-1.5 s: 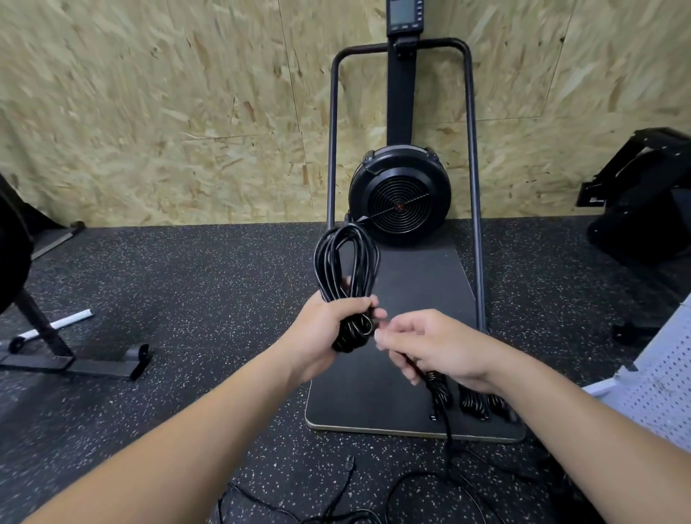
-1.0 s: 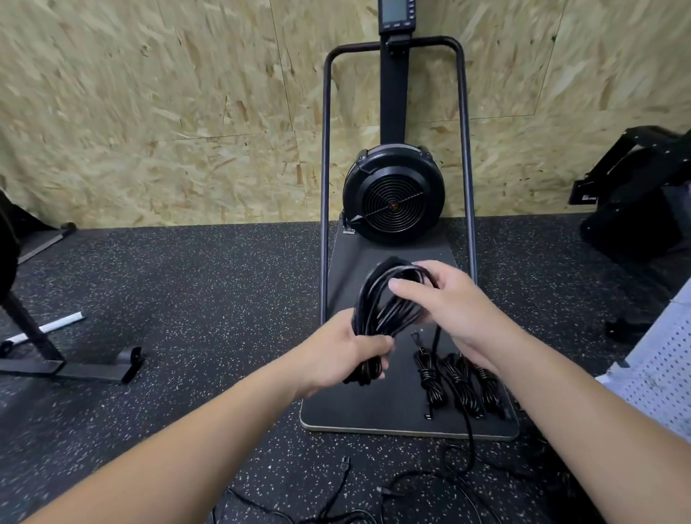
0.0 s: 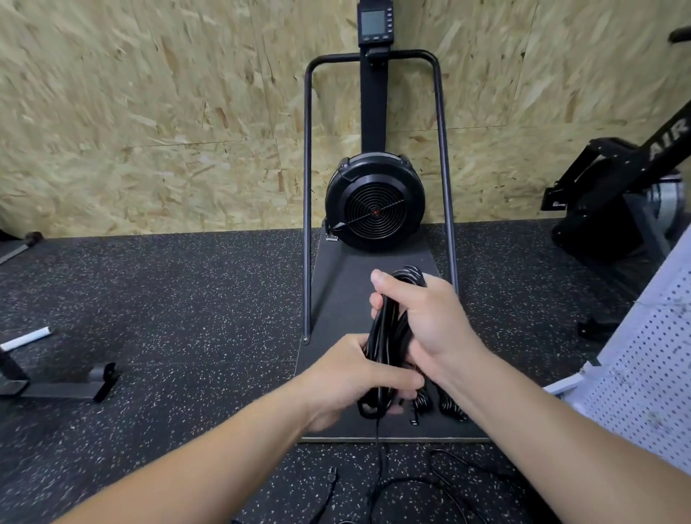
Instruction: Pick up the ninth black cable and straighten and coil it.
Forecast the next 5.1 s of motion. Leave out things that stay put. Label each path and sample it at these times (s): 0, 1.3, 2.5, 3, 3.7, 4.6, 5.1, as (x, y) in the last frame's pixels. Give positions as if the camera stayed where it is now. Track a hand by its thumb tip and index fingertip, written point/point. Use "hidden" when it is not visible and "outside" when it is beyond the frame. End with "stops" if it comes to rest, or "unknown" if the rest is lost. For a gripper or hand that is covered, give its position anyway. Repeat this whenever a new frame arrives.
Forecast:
black power cable: (389, 337) (386, 331) (346, 317) (401, 407) (350, 313) (386, 355) (351, 345)
left hand: (420, 387)/(413, 374) (396, 368)/(376, 373) (323, 342)/(317, 339) (373, 402)/(358, 387) (326, 329)/(319, 321) (387, 386)/(373, 342) (341, 353)/(324, 339)
right hand: (371, 276)/(384, 294) (380, 294)/(374, 306) (368, 381)/(389, 398) (373, 370)/(401, 352) (369, 365)/(394, 382) (415, 356)/(419, 362) (376, 375)/(389, 399)

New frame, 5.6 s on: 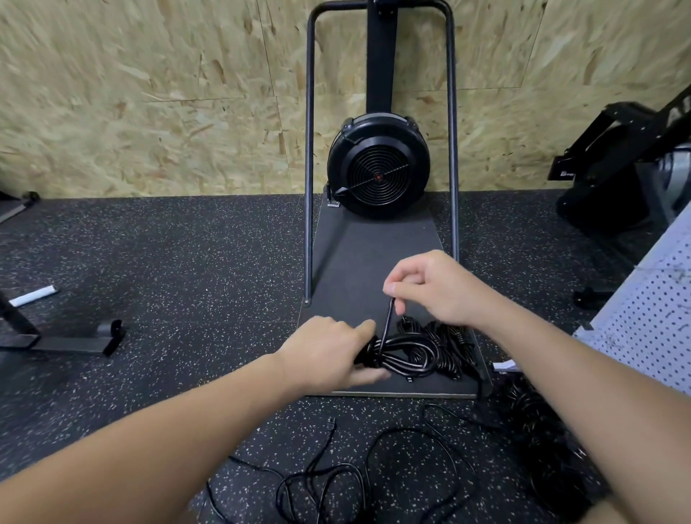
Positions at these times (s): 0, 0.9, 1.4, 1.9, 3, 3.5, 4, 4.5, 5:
black power cable: (394, 353) (340, 289) (397, 364) (377, 297) (383, 289) (378, 289) (360, 293) (353, 310) (366, 321)
left hand: (388, 369)/(357, 339) (340, 311)/(321, 287) (387, 383)/(357, 354) (378, 320)/(364, 291) (393, 314)/(374, 304) (378, 317)/(374, 276) (385, 294)/(366, 284) (365, 294)/(360, 292) (374, 311)/(377, 293)
right hand: (390, 288)/(393, 295) (384, 330)/(404, 344) (391, 314)/(413, 328) (411, 309)/(425, 335) (403, 301)/(402, 301) (396, 306)/(388, 310) (391, 270)/(392, 295) (378, 277)/(385, 301) (382, 300)/(398, 314)

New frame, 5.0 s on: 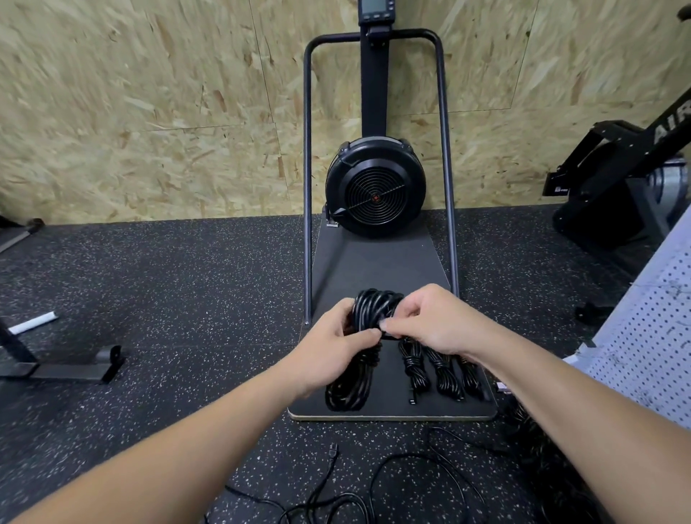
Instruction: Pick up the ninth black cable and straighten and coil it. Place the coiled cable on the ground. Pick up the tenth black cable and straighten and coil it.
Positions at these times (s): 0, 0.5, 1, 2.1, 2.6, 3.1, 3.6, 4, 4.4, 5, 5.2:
black power cable: (364, 346) (385, 357) (381, 382) (386, 358) (383, 331) (389, 331) (382, 332) (384, 351) (389, 362) (383, 368) (383, 368)
left hand: (372, 335)/(375, 317) (376, 326)/(385, 323) (376, 342)/(375, 347) (403, 328)/(377, 303) (402, 335)/(401, 328) (392, 346)/(391, 321) (385, 329)/(384, 321) (383, 357)/(373, 350) (379, 374)/(383, 359) (344, 459)/(347, 451) (331, 505)/(333, 498)
right hand: (380, 324)/(396, 338) (399, 331)/(421, 344) (392, 361)/(414, 365) (384, 299)/(378, 310) (397, 257)/(381, 277) (390, 270)/(379, 285) (391, 344)/(391, 326) (386, 365)/(393, 356) (403, 380)/(395, 370) (373, 461)/(370, 456) (363, 519)/(373, 509)

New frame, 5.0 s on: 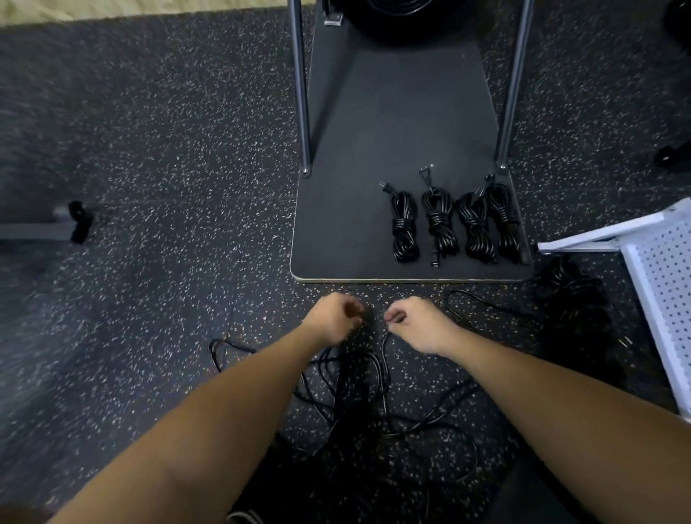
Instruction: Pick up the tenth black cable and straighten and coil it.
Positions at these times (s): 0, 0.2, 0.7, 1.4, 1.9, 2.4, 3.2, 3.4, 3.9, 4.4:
black power cable: (356, 380) (356, 380) (357, 380) (337, 335) (329, 328) (306, 310) (340, 321) (340, 321) (382, 339) (319, 362)
left hand: (357, 325)/(361, 317) (344, 363)/(345, 356) (355, 438)/(350, 406) (300, 274)/(302, 273) (342, 222)/(335, 236) (287, 212)/(293, 197) (424, 322)/(422, 313) (425, 325)/(427, 307) (405, 306)/(419, 283) (388, 187)/(356, 194)
right hand: (390, 328)/(387, 323) (378, 378)/(387, 369) (407, 425)/(390, 422) (384, 277)/(379, 276) (404, 255)/(404, 250) (431, 214)/(427, 213) (457, 325)/(467, 300) (452, 329)/(469, 306) (442, 302)/(438, 302) (383, 185)/(391, 196)

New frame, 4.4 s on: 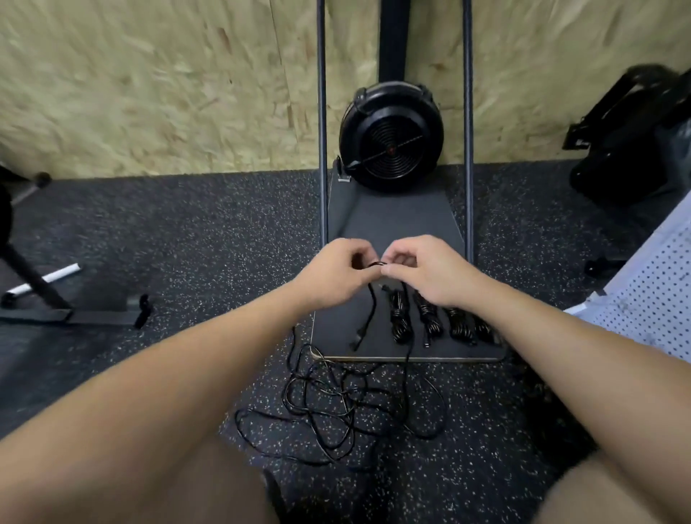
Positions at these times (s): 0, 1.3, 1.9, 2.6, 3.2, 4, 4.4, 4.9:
black power cable: (345, 384) (343, 358) (350, 368) (355, 354) (362, 343) (369, 321) (340, 306) (340, 283)
left hand: (385, 271)/(370, 274) (337, 210)/(343, 213) (383, 232)/(390, 261) (385, 241)/(378, 262) (417, 276)/(412, 278) (419, 256)/(423, 276) (364, 209)/(374, 219) (347, 224)/(349, 251)
right hand: (383, 269)/(387, 274) (352, 298)/(355, 305) (382, 246)/(386, 245) (401, 217)/(399, 220) (410, 191)/(403, 229) (430, 177)/(409, 220) (351, 301)/(342, 291) (380, 258)/(381, 263)

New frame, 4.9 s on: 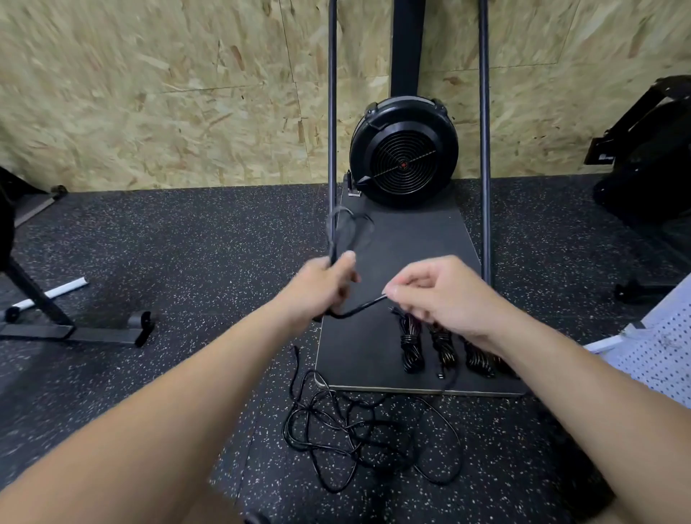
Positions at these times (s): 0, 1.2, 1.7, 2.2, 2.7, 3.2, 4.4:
black power cable: (345, 316) (402, 284) (402, 286) (334, 250) (356, 277) (340, 263) (379, 268)
left hand: (354, 252)/(355, 281) (416, 295)/(404, 320) (419, 301)/(425, 312) (350, 236)/(358, 240) (377, 253)/(375, 298) (373, 274)/(361, 274) (401, 282)/(409, 289)
right hand: (389, 294)/(390, 300) (410, 246)/(426, 231) (433, 219)/(409, 258) (371, 319)/(373, 325) (376, 293)/(369, 286) (391, 349)/(395, 331) (433, 239)/(426, 225)

